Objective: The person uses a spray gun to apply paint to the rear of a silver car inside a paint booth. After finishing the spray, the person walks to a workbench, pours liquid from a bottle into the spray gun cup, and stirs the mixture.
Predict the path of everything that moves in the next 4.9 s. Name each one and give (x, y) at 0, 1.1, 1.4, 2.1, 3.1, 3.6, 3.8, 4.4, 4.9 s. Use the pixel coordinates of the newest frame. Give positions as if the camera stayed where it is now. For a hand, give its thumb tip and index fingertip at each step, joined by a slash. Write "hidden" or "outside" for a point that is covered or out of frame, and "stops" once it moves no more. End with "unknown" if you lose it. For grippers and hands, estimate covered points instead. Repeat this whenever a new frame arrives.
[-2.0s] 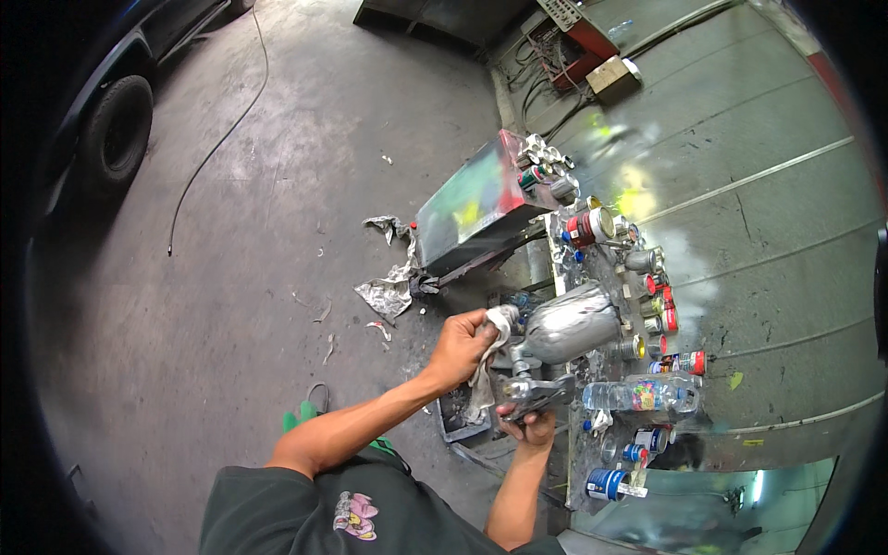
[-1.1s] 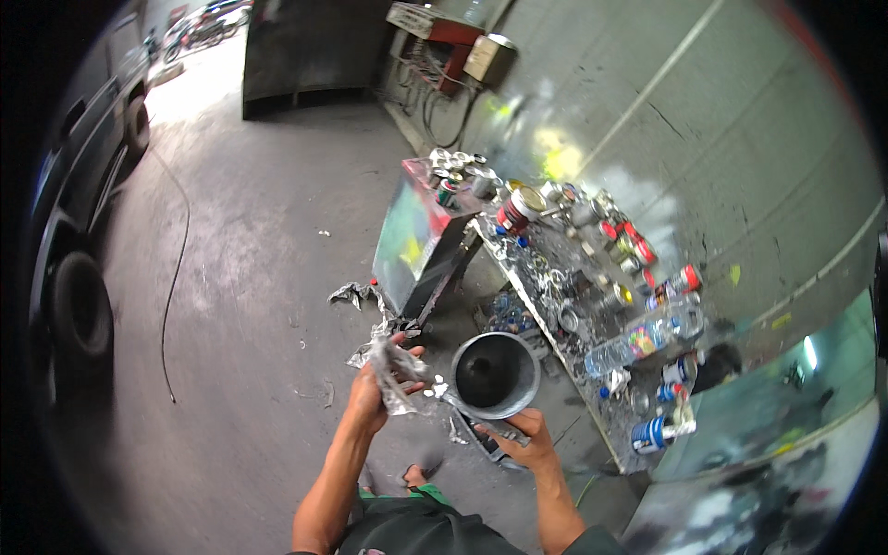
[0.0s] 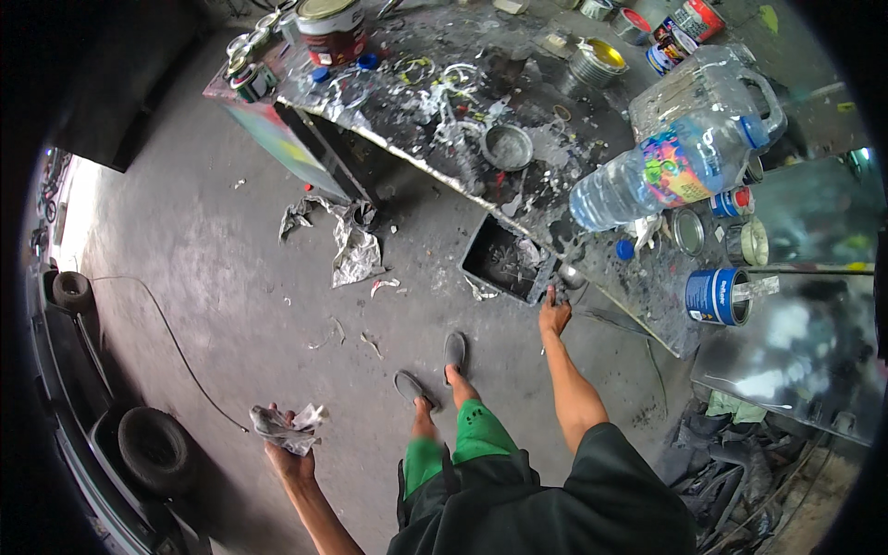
metal spray gun with cup: (565, 266) hidden hidden (550, 294) (567, 334) (620, 364) (630, 366) (611, 361) (610, 336)
paint-stained white rag: (289, 427) (339, 241) (337, 156) (392, 104) (385, 94) (560, 246) (700, 370) (530, 185) (393, 91)
left hand: (266, 423)/(271, 403) (325, 236)/(338, 225) (326, 159)/(343, 164) (375, 97)/(359, 93) (381, 102)/(372, 85) (525, 241)/(513, 166) (656, 376)/(689, 375) (630, 381)/(642, 357) (382, 92)/(385, 89)
right hand: (550, 284)/(556, 294) (554, 288)/(561, 281) (560, 285)/(567, 278) (545, 295)/(549, 292) (544, 369)/(556, 359) (599, 411)/(629, 385) (615, 410)/(643, 377) (601, 406)/(622, 375) (579, 382)/(597, 361)

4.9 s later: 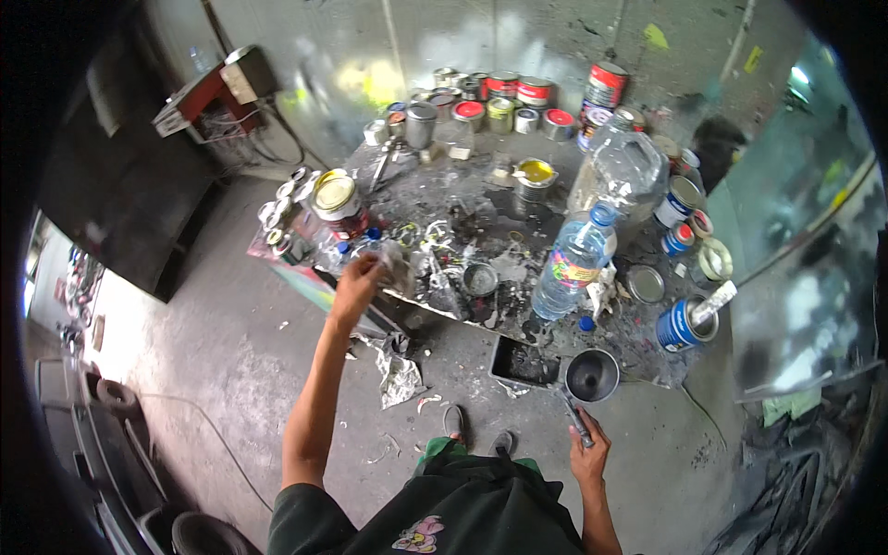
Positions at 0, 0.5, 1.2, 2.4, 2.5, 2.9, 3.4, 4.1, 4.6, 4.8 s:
metal spray gun with cup: (586, 387) (578, 402) (632, 405) (639, 386) (636, 388) (629, 415) (641, 425) (638, 412) (662, 409) (653, 422)
clear plastic bottle with colorful label: (573, 266) (573, 266) (652, 272) (621, 323) (617, 301) (569, 231) (543, 235) (568, 246) stops
left hand: (383, 267)/(385, 262) (565, 293)/(546, 214) (620, 302)/(648, 239) (577, 332)/(618, 292) (581, 326)/(615, 277) (578, 263)/(564, 207) (559, 262)/(529, 214) (672, 380)/(691, 372) (705, 320)/(689, 322) (679, 349)/(698, 343)
right hand: (572, 428)/(579, 408) (556, 437)/(572, 419) (596, 442)/(612, 429) (608, 429)/(619, 416) (603, 434)/(609, 423) (601, 457)/(607, 445) (612, 462)/(625, 447) (615, 461)/(637, 438) (635, 461)/(648, 445) (630, 472)/(646, 454)

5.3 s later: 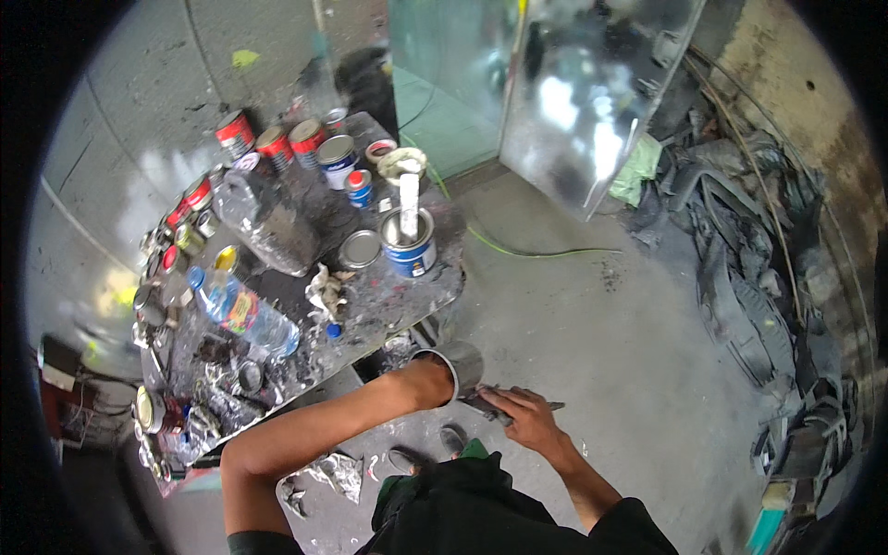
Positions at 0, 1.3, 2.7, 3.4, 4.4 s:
metal spray gun with cup: (465, 382) (493, 384) (551, 352) (556, 333) (539, 379)
left hand: (437, 387)/(451, 379) (498, 341)/(501, 356) (570, 356)/(563, 307) (582, 341)/(559, 284) (547, 287)/(577, 344)
right hand: (506, 420)/(482, 389) (502, 421)/(498, 393) (561, 407)/(551, 403) (545, 404)/(548, 394) (549, 434)/(549, 428)

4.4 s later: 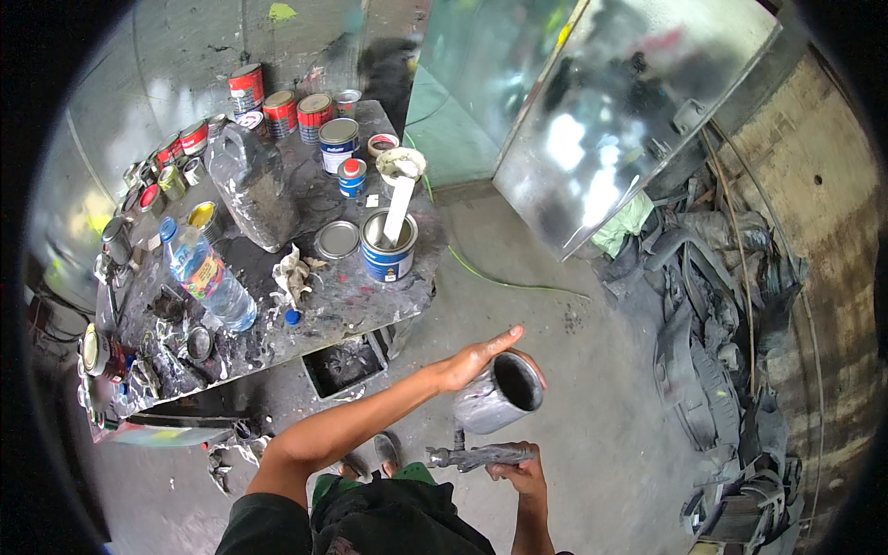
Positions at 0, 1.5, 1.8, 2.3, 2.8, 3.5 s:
metal spray gun with cup: (490, 412) (297, 405) (294, 411) (303, 402) (316, 387) (379, 376)
paint-stained white rag: (144, 377) (173, 382) (194, 383) (241, 384) (279, 343) (340, 362)
left hand: (519, 325)/(536, 386) (153, 394)/(150, 377) (251, 422)/(260, 412) (216, 403)/(225, 387) (265, 358)/(264, 342) (343, 375)/(337, 370)
right hand: (490, 466)/(490, 461) (336, 450)/(314, 420) (332, 446)/(302, 420) (326, 449)/(316, 428) (342, 442)/(334, 419) (416, 427)/(408, 407)

